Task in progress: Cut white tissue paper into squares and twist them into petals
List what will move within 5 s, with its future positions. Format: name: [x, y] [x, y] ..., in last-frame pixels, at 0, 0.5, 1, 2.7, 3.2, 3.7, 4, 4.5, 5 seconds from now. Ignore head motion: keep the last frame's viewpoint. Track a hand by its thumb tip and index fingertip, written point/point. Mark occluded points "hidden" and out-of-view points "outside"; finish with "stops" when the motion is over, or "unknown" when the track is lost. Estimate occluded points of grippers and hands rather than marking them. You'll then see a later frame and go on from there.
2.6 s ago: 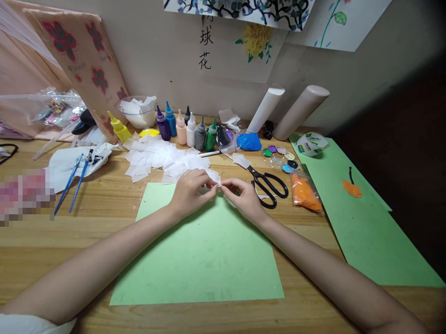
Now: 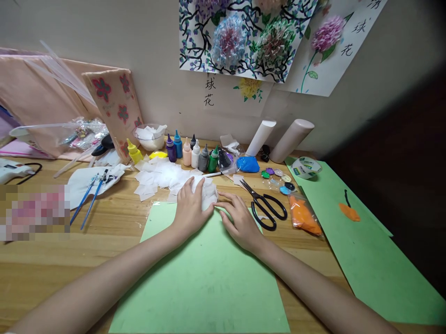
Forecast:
pile of white tissue squares: [171, 180] [160, 181] [171, 181] stops
bunch of small paint bottles: [194, 155] [194, 155] [194, 155] [193, 155] [195, 155] [205, 156] stops
left hand: [210, 201]/[206, 183] [179, 177]/[184, 174] [181, 222]/[187, 196] [182, 157]/[172, 137] [186, 149]/[186, 148] [198, 153]/[205, 146] [185, 157]/[191, 143] [200, 168]/[196, 156] [160, 159]/[154, 155]
right hand: [222, 212]/[213, 205] [215, 220]/[209, 202] [217, 215]/[209, 206] [204, 167]/[208, 156] [203, 167]/[207, 160] [210, 163]/[212, 158] [210, 167]/[214, 158] [214, 174]/[217, 156] [223, 174]/[226, 159]

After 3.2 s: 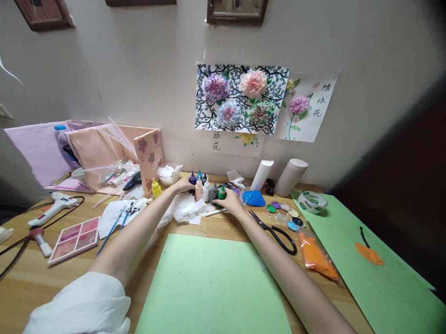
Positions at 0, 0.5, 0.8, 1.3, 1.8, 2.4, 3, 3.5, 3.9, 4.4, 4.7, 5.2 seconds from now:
bunch of small paint bottles: [207, 189] [216, 189] stops
yellow paint bottle: [156, 188] [156, 188] [156, 188] [156, 188] [152, 190] [158, 197] [163, 203] [188, 199] [195, 185] [201, 180] [200, 182] [177, 164]
bag of black clay: hidden hidden hidden hidden [232, 195] [239, 186] [228, 197] [234, 223] stops
left hand: [200, 184]/[199, 182] [210, 188]/[215, 181] [198, 191]/[204, 179] [212, 201]/[208, 190] [178, 192]/[172, 189] unknown
right hand: [214, 200]/[217, 194] [220, 197]/[221, 192] [220, 200]/[223, 192] [224, 207]/[226, 191] [232, 207]/[235, 193] [242, 189]/[242, 194] [237, 203]/[232, 206] [242, 224]/[242, 230] [247, 215]/[243, 209] [233, 196]/[230, 194] [235, 195]/[232, 192] [234, 188]/[231, 186]

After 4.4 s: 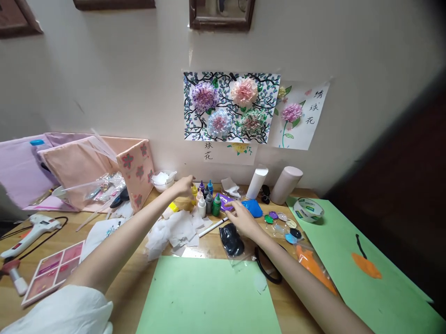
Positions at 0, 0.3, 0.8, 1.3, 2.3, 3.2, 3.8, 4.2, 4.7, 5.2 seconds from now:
yellow paint bottle: [194, 193] [193, 195] [169, 176] stops
bag of blue clay: [252, 208] [252, 208] [252, 208] [246, 209] [281, 232] [319, 211] [313, 196] [312, 193] [308, 192] [306, 196]
bag of purple clay: [226, 202] [226, 202] [226, 202] [226, 202] [237, 205] [303, 203] [327, 193] [325, 193] [318, 195] [314, 196]
left hand: [193, 200]/[196, 181] [194, 194]/[193, 190] [170, 172]/[167, 169] [170, 188]/[171, 183] [237, 208]/[235, 199] [273, 202]/[279, 195] [279, 216]/[286, 207] [280, 226]/[288, 217] [279, 233]/[284, 227] [284, 232]/[289, 224]
right hand: [227, 211]/[224, 207] [230, 209]/[227, 205] [228, 203]/[224, 201] [245, 217]/[246, 206] [283, 229]/[279, 231] [323, 208]/[314, 205] [312, 195]/[323, 192] [310, 195]/[324, 191] [308, 201]/[323, 194] [316, 287]/[297, 242]

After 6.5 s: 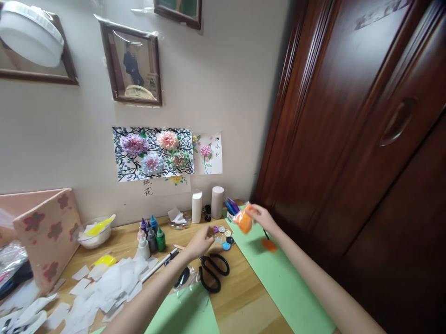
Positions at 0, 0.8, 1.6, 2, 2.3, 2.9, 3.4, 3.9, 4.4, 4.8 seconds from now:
bag of black clay: [183, 276] [183, 276] [177, 271] [181, 265] [185, 255] [177, 255] stops
bag of orange clay: [244, 221] [236, 200] [240, 203] stops
small white tissue scrap: hidden hidden hidden hidden hidden [188, 289] [146, 233] hidden hidden hidden
left hand: [212, 238]/[216, 232] [199, 240]/[203, 234] [188, 286]/[178, 255] [191, 276]/[183, 249] [191, 262]/[185, 243] [136, 308]/[143, 295] [123, 301]/[131, 288] [117, 310]/[125, 302] [119, 311]/[131, 303] [123, 303]/[130, 302]
right hand: [245, 211]/[245, 212] [233, 199]/[235, 197] [212, 274]/[212, 266] [215, 275]/[217, 268] [214, 270]/[215, 261] [190, 281]/[189, 285] [149, 237]/[146, 235] [85, 253]/[85, 247] [116, 249]/[115, 248] [147, 227]/[142, 220]

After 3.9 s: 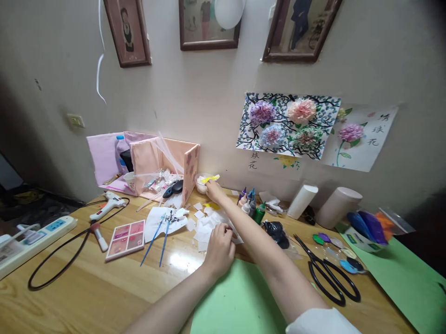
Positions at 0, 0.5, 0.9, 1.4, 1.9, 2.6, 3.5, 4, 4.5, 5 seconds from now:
white tissue roll: [301, 201] [301, 201] [301, 201] [304, 199] [303, 282] [313, 261] [346, 213] [302, 199] [312, 203] [312, 203]
white tissue sheet: hidden hidden hidden hidden hidden [256, 249] [271, 281] [246, 273] [246, 273] [251, 279]
left hand: [228, 243]/[235, 241] [229, 244]/[238, 245] [232, 241]/[238, 244] [238, 246]/[245, 250] [285, 255]/[276, 255] [260, 224]/[251, 207] [274, 261]/[268, 240] unknown
right hand: [204, 190]/[203, 186] [222, 198]/[220, 197] [261, 191]/[256, 183] [304, 197]/[308, 197] [315, 265]/[286, 258] [322, 266]/[297, 256] [330, 214]/[337, 207] [294, 200]/[306, 195] [314, 255]/[317, 243] [336, 287]/[342, 281]

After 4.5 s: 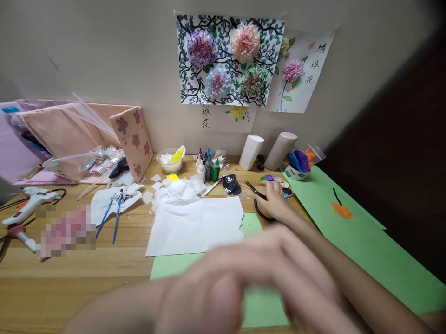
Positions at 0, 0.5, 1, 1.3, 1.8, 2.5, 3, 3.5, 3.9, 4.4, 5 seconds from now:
black scissors: [261, 201] [267, 206] [278, 230] [263, 240] [261, 238] [260, 233] [260, 229] [260, 231] [259, 231] stops
white tissue sheet: [195, 226] [201, 229] [196, 206] [200, 192] [205, 194] [211, 199] [208, 198] [213, 205] [212, 205] [211, 210] [210, 218]
left hand: [269, 277]/[246, 271] [220, 215]/[212, 207] [212, 179]/[203, 181] [205, 169]/[201, 173] [210, 171]/[210, 169] [217, 176]/[214, 175] [214, 175]/[213, 173] [222, 183]/[219, 182] [222, 185]/[220, 182] [225, 185]/[223, 187] [231, 191]/[222, 196]
right hand: [256, 195]/[259, 185] [269, 212]/[273, 207] [292, 221]/[260, 229] [286, 237]/[246, 251] [281, 237]/[248, 251] [280, 235]/[249, 241] [266, 236]/[253, 238] [272, 228]/[248, 238] [270, 227]/[248, 239] [259, 224]/[246, 235] [262, 225]/[246, 237]

